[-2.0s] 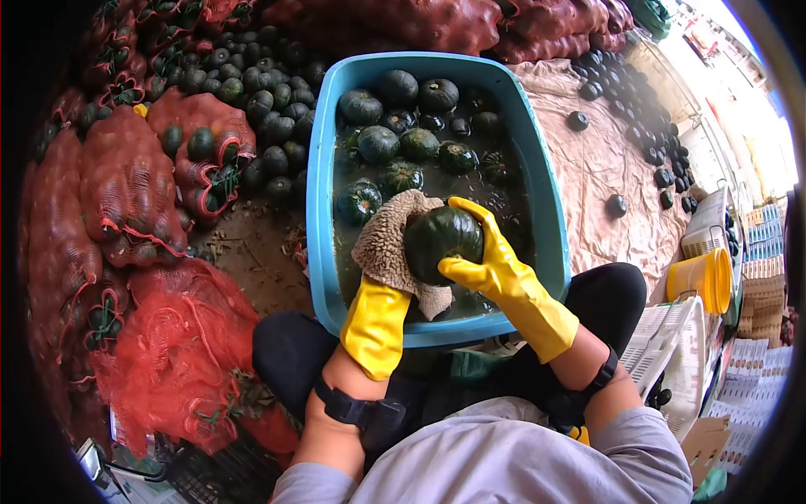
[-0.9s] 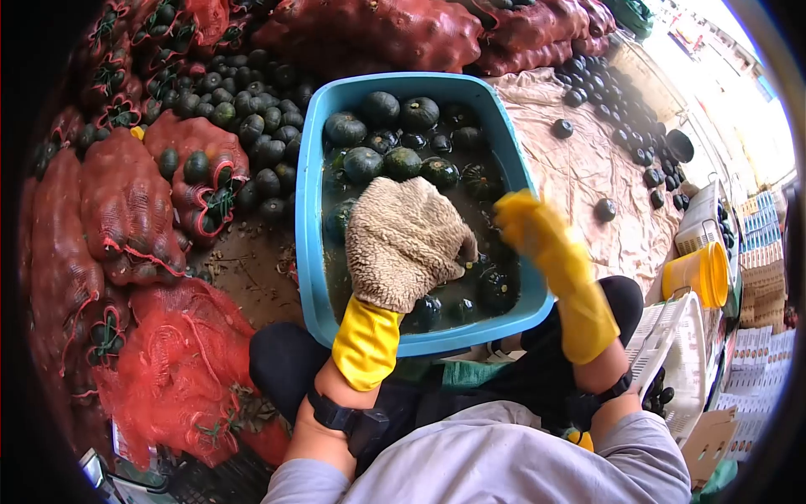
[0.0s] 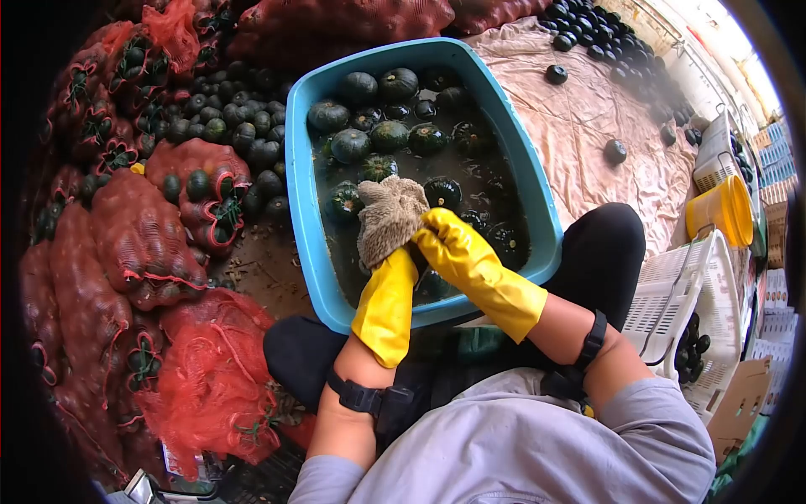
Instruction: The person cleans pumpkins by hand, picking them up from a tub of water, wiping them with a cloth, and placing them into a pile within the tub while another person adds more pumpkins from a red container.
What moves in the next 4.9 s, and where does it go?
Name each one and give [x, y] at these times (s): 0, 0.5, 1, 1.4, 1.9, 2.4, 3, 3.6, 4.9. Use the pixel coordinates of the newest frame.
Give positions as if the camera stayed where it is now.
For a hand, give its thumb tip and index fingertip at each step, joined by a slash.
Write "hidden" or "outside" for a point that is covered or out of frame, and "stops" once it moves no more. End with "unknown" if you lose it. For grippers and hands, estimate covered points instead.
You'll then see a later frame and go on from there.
beige cleaning cloth: [390, 220] [409, 216] [393, 232] [389, 238] [390, 250] [392, 252] [385, 254] [362, 247] [417, 243]
dark green pumpkin: [508, 242] [508, 242] [508, 242] [505, 253] [429, 228] [422, 212] [417, 219] [409, 234] hidden
left hand: [423, 216]/[415, 194] [439, 225]/[440, 192] [420, 224]/[422, 197] [423, 226]/[416, 190] [444, 223]/[436, 203] [456, 226]/[423, 169] [432, 233]/[392, 193] [426, 246]/[392, 198] [471, 238]/[477, 210]
right hand: [417, 233]/[415, 224] [413, 272]/[401, 252] [499, 236]/[495, 206] [479, 266]/[477, 235] [418, 229]/[422, 194] [412, 219]/[416, 183] [418, 223]/[416, 182] [411, 237]/[412, 201] [634, 198]/[616, 174]

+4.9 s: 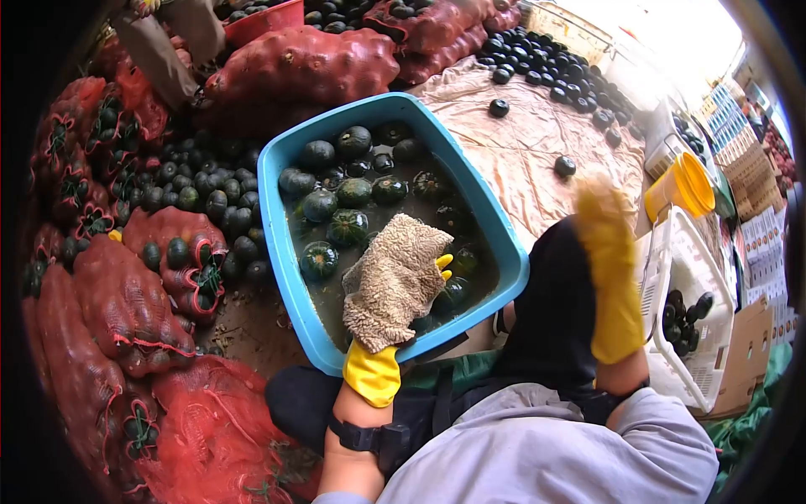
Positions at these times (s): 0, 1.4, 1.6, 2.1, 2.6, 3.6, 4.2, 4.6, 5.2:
beige cleaning cloth: [394, 280] [361, 281] [392, 297] [360, 283] [356, 290] [344, 283] [335, 293] [319, 294] [350, 283]
dark green pumpkin: [452, 295] [392, 261] [391, 235] [390, 264] [391, 278] [386, 266] [480, 159] hidden hidden
dark green pumpkin: hidden hidden hidden hidden hidden [411, 316] [411, 316] [411, 316] [398, 262]
left hand: [442, 267]/[442, 241] [403, 257]/[380, 232] [413, 259]/[393, 238] [419, 264]/[385, 218] [417, 284]/[400, 250] [418, 271]/[383, 228] [328, 254]/[341, 254] [353, 288]/[330, 249] [343, 247]/[345, 239]
right hand: [582, 201]/[562, 185] [387, 272]/[392, 227] [381, 249]/[393, 217] [389, 280]/[391, 232] [383, 285]/[374, 252] [391, 277]/[391, 241] [477, 158]/[463, 152] [410, 286]/[405, 262] [398, 269]/[381, 254]

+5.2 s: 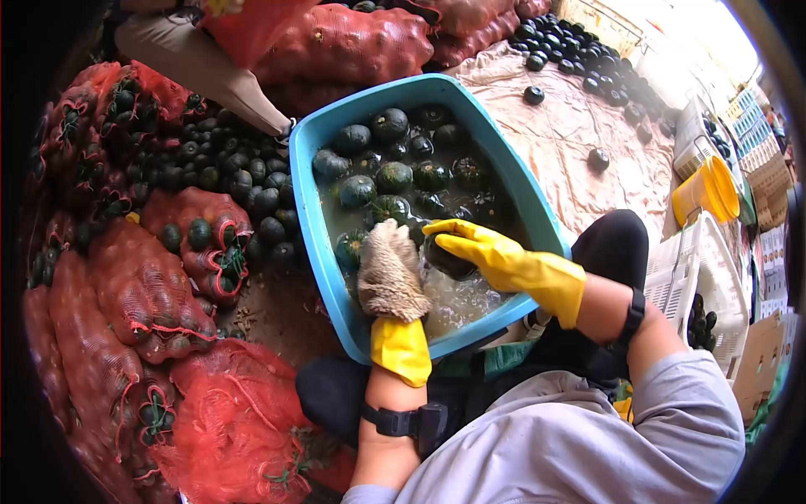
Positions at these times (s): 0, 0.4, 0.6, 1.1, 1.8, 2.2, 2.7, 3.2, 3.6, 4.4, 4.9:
beige cleaning cloth: [390, 271] [408, 278] [419, 283] [424, 291] [430, 298] [429, 298] [431, 301] [432, 308] [417, 292] [420, 307] [443, 318]
dark green pumpkin: [450, 253] [440, 275] [443, 262] [450, 252] [472, 262] [463, 276] [459, 272] [466, 275] [476, 275] hidden hidden
left hand: [385, 233]/[386, 224] [462, 256]/[446, 229] [472, 257]/[452, 227] [465, 271]/[433, 237] [464, 279]/[448, 253] [472, 301]/[447, 256] [481, 290]/[468, 256] [477, 291]/[457, 256] [463, 289]/[440, 260] [424, 270]/[448, 269] [478, 310]/[474, 281]
right hand: [447, 260]/[429, 243] [430, 281]/[423, 248] [438, 256]/[434, 225] [447, 243]/[447, 214] [466, 260]/[464, 238] [452, 294]/[453, 253] [450, 286]/[454, 240] [461, 272]/[458, 248] [472, 285]/[465, 248] [640, 218]/[637, 196] [475, 277]/[481, 235]

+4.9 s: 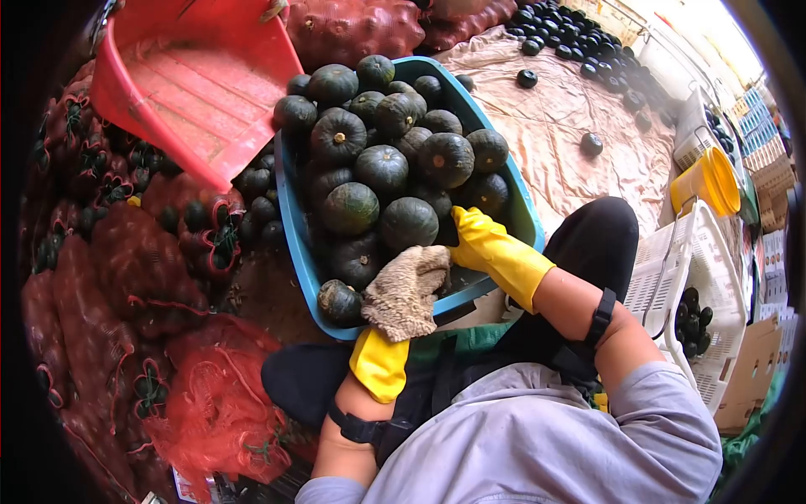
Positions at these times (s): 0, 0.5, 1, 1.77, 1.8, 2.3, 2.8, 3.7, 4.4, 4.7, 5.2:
beige cleaning cloth: [405, 291] [402, 288] [401, 292] [401, 268] [400, 267] [400, 267] [399, 270] [394, 267] [384, 257] [384, 267] [381, 270]
dark green pumpkin: [408, 223] [408, 223] [409, 217] [440, 96] stops
dark green pumpkin: [445, 160] [445, 160] [445, 160] [445, 160] [445, 160] [444, 160] [451, 184] [442, 121] stops
dark green pumpkin: hidden hidden hidden hidden hidden hidden hidden [428, 206] [410, 265] [410, 239] [408, 257]
left hand: [440, 285]/[439, 255] [437, 282]/[439, 247] [429, 290]/[423, 258] [431, 245]/[431, 228] [430, 246]/[431, 228] [428, 244]/[430, 229] [424, 251]/[427, 237] [420, 236]/[422, 222] [444, 243]/[433, 203] [433, 236]/[417, 199] [438, 257]/[433, 215]
right hand: [444, 253]/[452, 212] [447, 207]/[458, 190] [407, 230]/[438, 193] [450, 108]/[447, 81] [450, 106]/[447, 83] [440, 168]/[464, 135] [483, 140]/[427, 148] [418, 223]/[420, 180] [397, 285]/[390, 250] [394, 249]/[394, 215] [393, 261]/[385, 239]

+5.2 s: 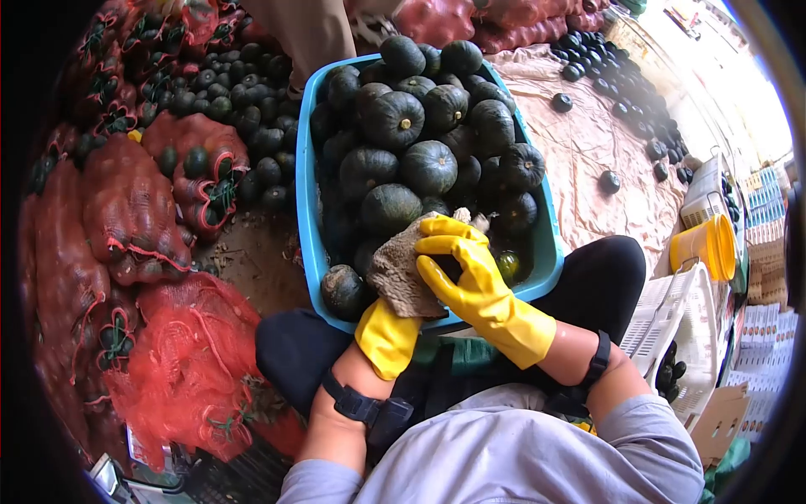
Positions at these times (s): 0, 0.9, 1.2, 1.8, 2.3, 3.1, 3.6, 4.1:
beige cleaning cloth: [405, 268] [393, 269] [406, 268] [388, 262] [426, 275] [426, 279] [422, 258] [420, 268]
dark green pumpkin: [441, 262] [439, 255] [446, 244] [433, 249] [452, 229] hidden hidden hidden
dark green pumpkin: hidden hidden hidden hidden hidden [462, 216] [434, 252] [441, 241]
left hand: [469, 267]/[475, 224] [442, 262]/[428, 223] [449, 267]/[433, 225] [449, 267]/[436, 217] [481, 253]/[465, 214] [457, 288]/[458, 241] [479, 246]/[467, 198] [477, 248]/[476, 217]
right hand: [424, 263]/[424, 239] [436, 276]/[431, 216] [439, 270]/[444, 210] [440, 269]/[437, 231] [437, 248]/[459, 201] [454, 230]/[457, 188] [415, 268]/[429, 222] [417, 233]/[424, 202]

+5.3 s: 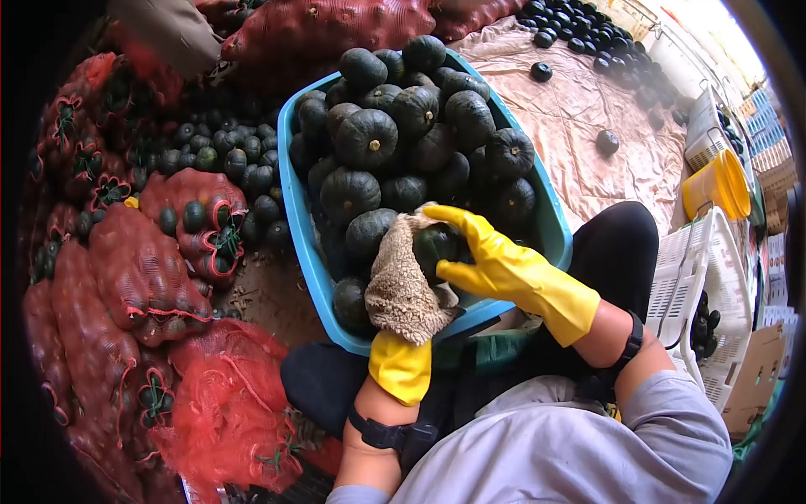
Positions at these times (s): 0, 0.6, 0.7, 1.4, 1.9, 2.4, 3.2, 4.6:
beige cleaning cloth: [403, 285] [388, 284] [397, 288] [417, 280] [421, 304] [419, 294] [402, 277] [396, 287]
dark green pumpkin: [437, 249] [425, 257] [431, 247] [585, 218] hidden hidden hidden hidden
dark green pumpkin: [476, 250] [476, 250] [476, 250] [476, 250] [476, 250] [513, 217] [439, 254] [432, 259]
left hand: [444, 276]/[425, 219] [436, 268]/[418, 222] [440, 269]/[421, 224] [455, 273]/[465, 235] [460, 310]/[465, 271] [447, 282]/[446, 249] [465, 257]/[438, 205] [452, 259]/[423, 223]
right hand: [437, 270]/[431, 216] [438, 244]/[426, 227] [439, 242]/[435, 216] [595, 226]/[592, 199] [489, 257]/[488, 213] [497, 265]/[471, 227] [425, 259]/[427, 214] [431, 261]/[432, 223]

